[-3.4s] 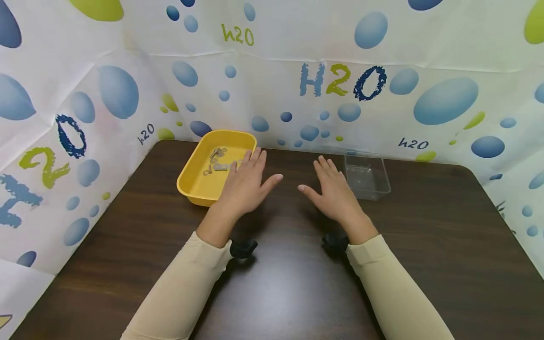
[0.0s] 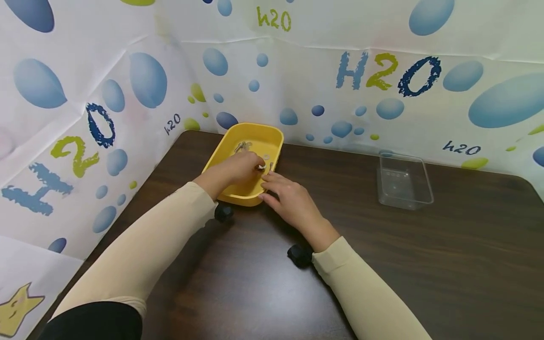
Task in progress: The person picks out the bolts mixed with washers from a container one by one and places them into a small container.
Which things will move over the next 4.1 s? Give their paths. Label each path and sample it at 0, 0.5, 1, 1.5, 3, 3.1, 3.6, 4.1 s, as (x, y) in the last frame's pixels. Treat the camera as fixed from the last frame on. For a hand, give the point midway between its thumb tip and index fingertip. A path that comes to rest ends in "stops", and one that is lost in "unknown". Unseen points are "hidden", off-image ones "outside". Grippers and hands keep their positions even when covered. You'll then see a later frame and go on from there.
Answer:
small metal bolt: (261, 168) (261, 169) (261, 170) (261, 171) (297, 158) (304, 160) (347, 171) (387, 175)
left hand: (256, 172) (255, 177) (253, 176) (254, 174) (289, 160) (296, 161) (338, 171) (376, 176)
right hand: (254, 191) (254, 190) (253, 190) (255, 190) (368, 175) (382, 175) (416, 184) (418, 187)

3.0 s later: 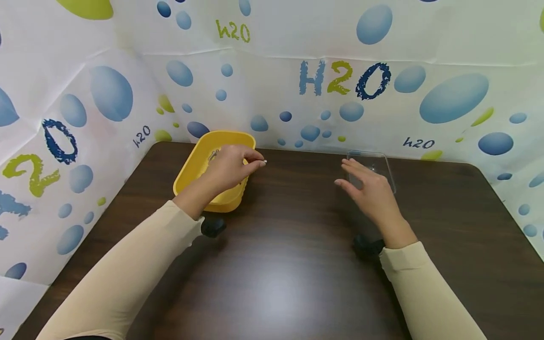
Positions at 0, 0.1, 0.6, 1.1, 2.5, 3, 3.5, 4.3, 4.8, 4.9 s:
small metal bolt: (264, 162) (271, 163) (310, 172) (347, 173) (366, 182) hidden hidden hidden hidden hidden
left hand: (258, 164) (265, 165) (304, 172) (340, 175) (362, 183) (355, 187) stops
right hand: (333, 174) (346, 174) (378, 180) (380, 183) (376, 186) (372, 185) stops

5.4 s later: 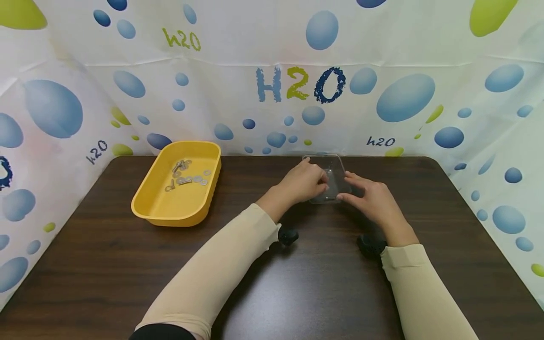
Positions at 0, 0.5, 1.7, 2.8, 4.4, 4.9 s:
left hand: (321, 188) (301, 174) (174, 174) (169, 176) (187, 170) (185, 162)
right hand: (335, 187) (335, 185) (247, 187) (184, 210) unknown

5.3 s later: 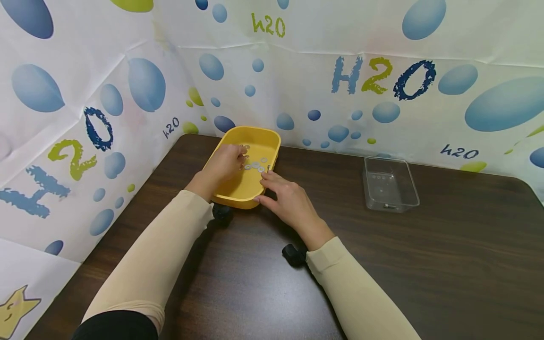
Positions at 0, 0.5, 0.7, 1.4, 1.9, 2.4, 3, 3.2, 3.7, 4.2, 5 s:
small metal bolt: (246, 156) (249, 151) (250, 146) (263, 140) (288, 140) (322, 150) (364, 163) (378, 171) (392, 180) (393, 190) hidden
left hand: (241, 159) (242, 154) (245, 148) (259, 142) (284, 144) (317, 154) (358, 167) (371, 173) (384, 181) (387, 195) (383, 194)

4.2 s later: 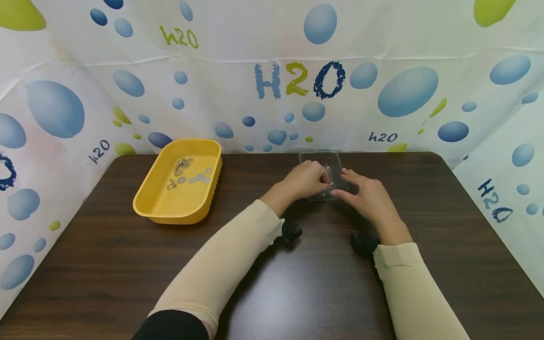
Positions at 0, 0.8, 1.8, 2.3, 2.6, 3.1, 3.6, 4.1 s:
small metal bolt: (328, 183) hidden (315, 200) stops
left hand: (323, 189) (320, 188) (287, 168) (232, 166) (198, 168) (168, 170) (165, 175) (187, 186)
right hand: (330, 183) (329, 184) (328, 185) (328, 186) (326, 183) (259, 185) (195, 199) (188, 206)

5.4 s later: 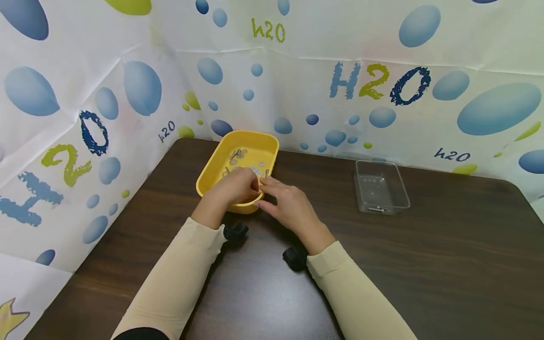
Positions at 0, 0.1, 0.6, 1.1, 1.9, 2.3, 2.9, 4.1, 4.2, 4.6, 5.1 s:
small metal bolt: hidden hidden (252, 177) (258, 159) (272, 157) (281, 162) (349, 169) hidden hidden hidden hidden
left hand: (252, 194) (251, 194) (245, 180) (250, 164) (265, 163) (273, 167) (339, 174) (373, 197) stops
right hand: (250, 195) (251, 195) (251, 195) (253, 194) (321, 179) (377, 181) (391, 190) unknown

